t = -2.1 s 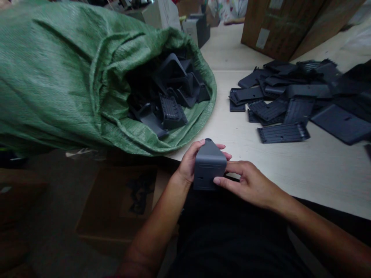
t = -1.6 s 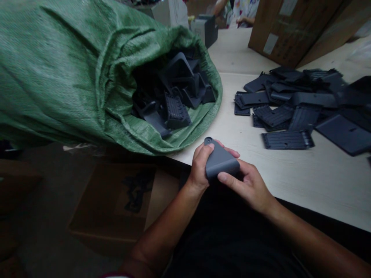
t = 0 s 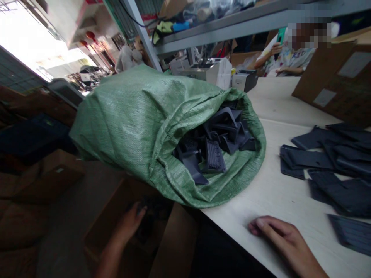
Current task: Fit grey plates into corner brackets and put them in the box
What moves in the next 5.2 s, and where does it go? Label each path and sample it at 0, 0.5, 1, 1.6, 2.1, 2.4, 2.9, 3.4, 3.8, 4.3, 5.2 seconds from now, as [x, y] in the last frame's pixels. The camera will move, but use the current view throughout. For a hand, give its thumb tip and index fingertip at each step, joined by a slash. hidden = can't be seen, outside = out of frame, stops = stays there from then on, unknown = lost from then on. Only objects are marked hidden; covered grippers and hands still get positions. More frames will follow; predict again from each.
grey ribbed corner bracket: [214, 157] [214, 157] [214, 157] [211, 156] [230, 156] [241, 157] [231, 152] [247, 205] [243, 222] [248, 247] [258, 240]
grey plate with keyhole: [352, 234] [352, 234] [352, 234] [352, 234] [352, 234] [352, 234] [352, 234] [352, 234] [352, 234] [364, 228] [304, 219]
right hand: [257, 222]/[250, 228] [259, 221]/[252, 228] [253, 210]/[247, 217] [214, 160]/[218, 158] [240, 160]/[240, 160] [253, 161]/[255, 159] [231, 159]/[231, 163] [262, 213]/[260, 209] [320, 249]/[314, 224] outside [307, 240]/[307, 216]

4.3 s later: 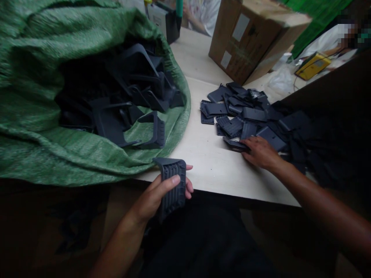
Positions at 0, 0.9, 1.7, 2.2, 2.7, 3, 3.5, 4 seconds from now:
grey ribbed corner bracket: [173, 185] [179, 176] [174, 164] [180, 162] [180, 172] [181, 170] [190, 183] [195, 182]
grey plate with keyhole: [237, 144] [213, 151] [181, 162] [189, 169] [186, 180] [185, 176] [192, 185] [199, 181]
left hand: [179, 176]/[191, 168] [154, 148]/[186, 150] [158, 142]/[183, 143] [176, 154]/[199, 143] [168, 142]/[172, 150] [167, 138]/[175, 149] [183, 154]/[170, 173] [173, 154]/[170, 173]
right hand: [246, 152]/[241, 144] [213, 162]/[214, 148] [179, 187]/[180, 160] [192, 157]/[189, 152] [183, 181]/[181, 166] [179, 182]/[182, 175] [191, 176]/[197, 170] [192, 160]/[204, 172]

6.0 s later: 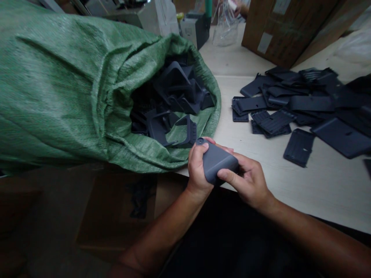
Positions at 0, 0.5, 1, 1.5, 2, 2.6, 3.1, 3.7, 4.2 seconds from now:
grey ribbed corner bracket: [217, 162] [212, 159] [222, 160] [231, 163] [220, 134] [227, 151] [226, 150] [216, 158] hidden
grey plate with keyhole: [223, 170] [219, 168] [225, 163] [233, 164] [223, 133] [230, 161] [230, 160] [221, 164] hidden
right hand: [215, 175]/[212, 158] [223, 165]/[214, 161] [232, 149]/[232, 166] [234, 138]/[233, 153] [249, 134]/[242, 144] [227, 159]/[220, 155] [218, 170]/[220, 143] [228, 157]/[219, 163] [216, 162]/[214, 175]

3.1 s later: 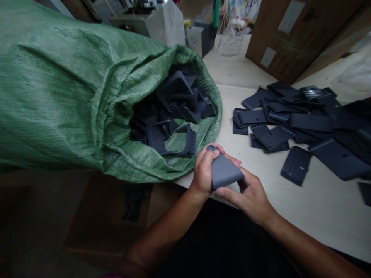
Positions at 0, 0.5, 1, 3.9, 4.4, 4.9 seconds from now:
grey ribbed corner bracket: [224, 170] [214, 175] hidden hidden hidden hidden
grey plate with keyhole: [228, 181] [219, 182] hidden hidden hidden hidden
grey ribbed corner bracket: [176, 86] [176, 86] [176, 86] [181, 82] [178, 78] [237, 168]
left hand: [218, 151]/[222, 152] [205, 149]/[209, 150] unknown
right hand: [215, 190]/[219, 161] [226, 177]/[217, 180] [214, 180]/[211, 191] [224, 171]/[216, 177] [227, 173]/[220, 179] [264, 167]/[241, 173]

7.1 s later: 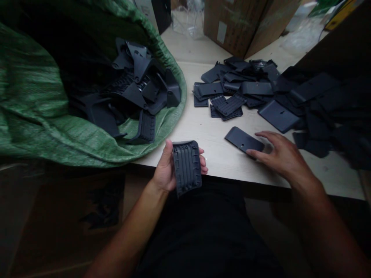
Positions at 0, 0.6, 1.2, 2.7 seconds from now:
grey ribbed corner bracket: [187, 167] [189, 159] [189, 163] [198, 172]
grey plate with keyhole: [244, 142] [201, 158] [197, 163] [203, 175]
left hand: [167, 137]/[202, 152] [171, 136]/[198, 139] [178, 140]/[201, 144] [193, 142]/[188, 142]
right hand: [249, 149]/[254, 135] [202, 176]/[204, 150] [194, 181]/[195, 157] [197, 172]/[199, 167]

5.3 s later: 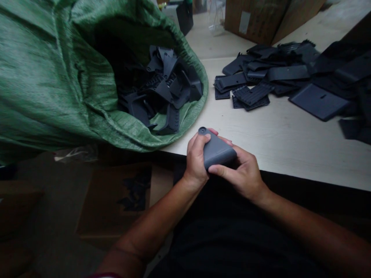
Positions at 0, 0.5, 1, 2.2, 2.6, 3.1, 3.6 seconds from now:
grey ribbed corner bracket: [217, 150] [213, 155] [217, 158] [232, 161] [209, 127] [218, 144] [217, 146]
grey plate with keyhole: [221, 158] [218, 163] [220, 160] [233, 162] [212, 126] [221, 155] [220, 157]
left hand: [208, 133]/[212, 133] [204, 132]/[207, 133] [204, 135]/[209, 137] [221, 143]/[216, 152] [202, 133]/[202, 132] [215, 127]/[223, 130] [210, 132]/[216, 132]
right hand: [208, 168]/[212, 142] [224, 155]/[218, 158] [224, 150]/[221, 156] [225, 150]/[226, 155] [238, 126]/[232, 136] [224, 153]/[213, 150] [223, 157]/[214, 144]

